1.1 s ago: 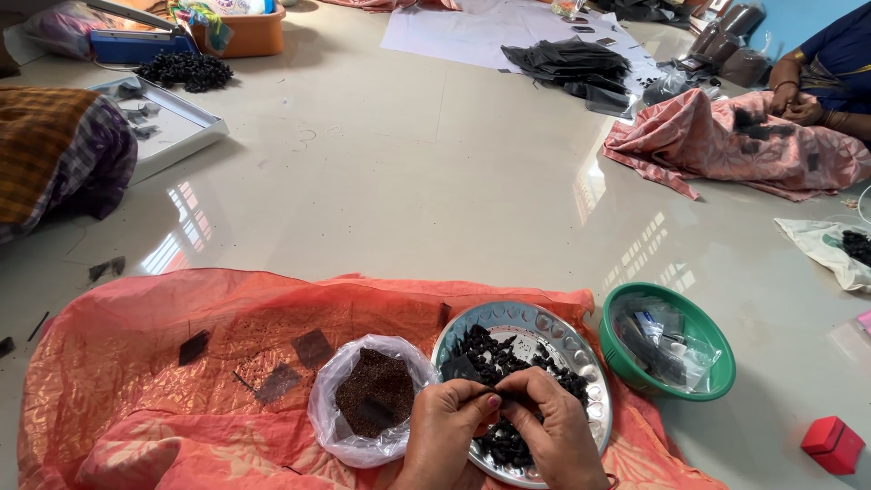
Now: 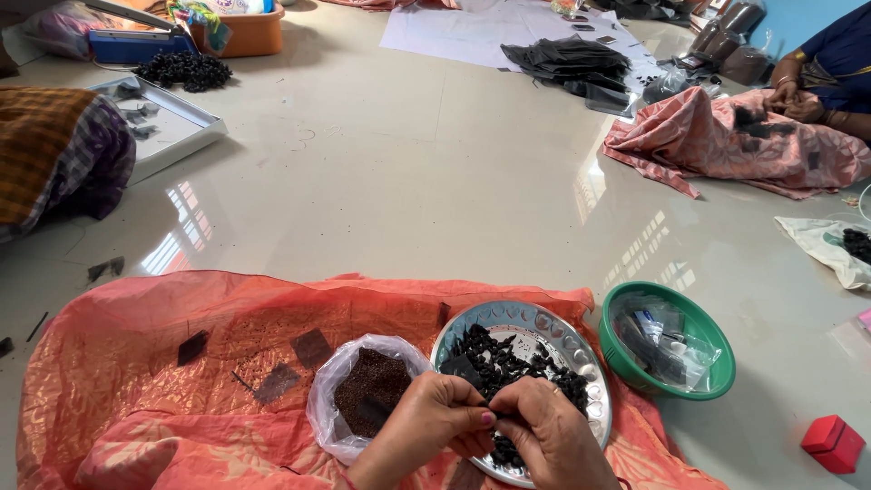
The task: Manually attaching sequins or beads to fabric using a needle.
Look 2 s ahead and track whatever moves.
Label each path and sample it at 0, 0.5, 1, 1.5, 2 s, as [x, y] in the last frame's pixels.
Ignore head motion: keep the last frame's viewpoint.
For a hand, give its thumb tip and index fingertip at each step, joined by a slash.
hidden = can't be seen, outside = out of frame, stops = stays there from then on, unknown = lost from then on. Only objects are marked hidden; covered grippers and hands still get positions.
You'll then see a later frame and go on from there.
small black fabric piece: [490, 410] [494, 440] [500, 393] [494, 395] [496, 398]
left hand: [489, 411]/[487, 421] [488, 447]/[485, 450] [492, 393]/[493, 403] [491, 391]/[478, 402] [482, 384]/[483, 414]
right hand: [500, 424]/[500, 406] [492, 453]/[488, 435] [508, 399]/[505, 389] [498, 408]/[500, 397] [505, 401]/[504, 404]

